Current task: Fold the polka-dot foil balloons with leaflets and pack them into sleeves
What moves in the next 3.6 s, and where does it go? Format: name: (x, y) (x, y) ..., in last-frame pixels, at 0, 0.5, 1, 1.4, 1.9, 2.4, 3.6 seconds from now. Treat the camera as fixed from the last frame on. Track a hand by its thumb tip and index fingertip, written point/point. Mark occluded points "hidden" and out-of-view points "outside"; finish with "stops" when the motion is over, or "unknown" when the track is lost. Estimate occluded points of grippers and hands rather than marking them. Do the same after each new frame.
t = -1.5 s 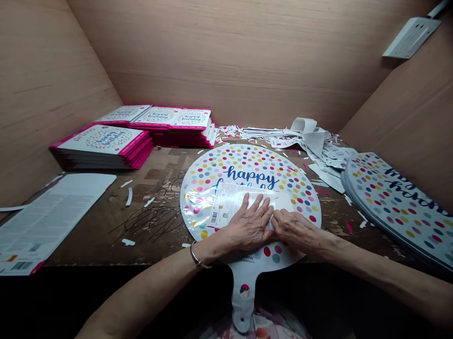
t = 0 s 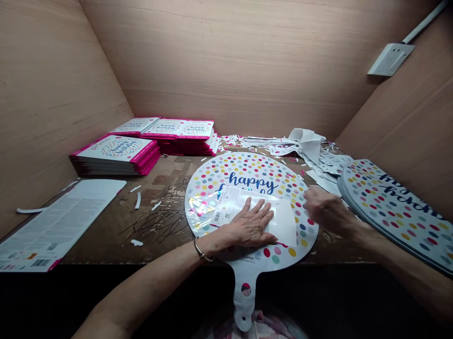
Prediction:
pink-edged birthday balloon sleeve: (253, 216) (273, 225) (268, 218) (266, 211) (260, 212) (269, 247) (244, 281)
left hand: (278, 241)/(274, 215) (286, 245)/(280, 246) (277, 279)/(263, 261) (268, 241)/(263, 244) (276, 274)/(273, 235) (287, 306)/(292, 273) (273, 223)/(268, 229)
right hand: (311, 202)/(310, 212) (334, 289)/(321, 265) (298, 257)/(287, 255) (287, 234)/(290, 241) (278, 237)/(276, 233) (311, 277)/(294, 265) (278, 229)/(269, 229)

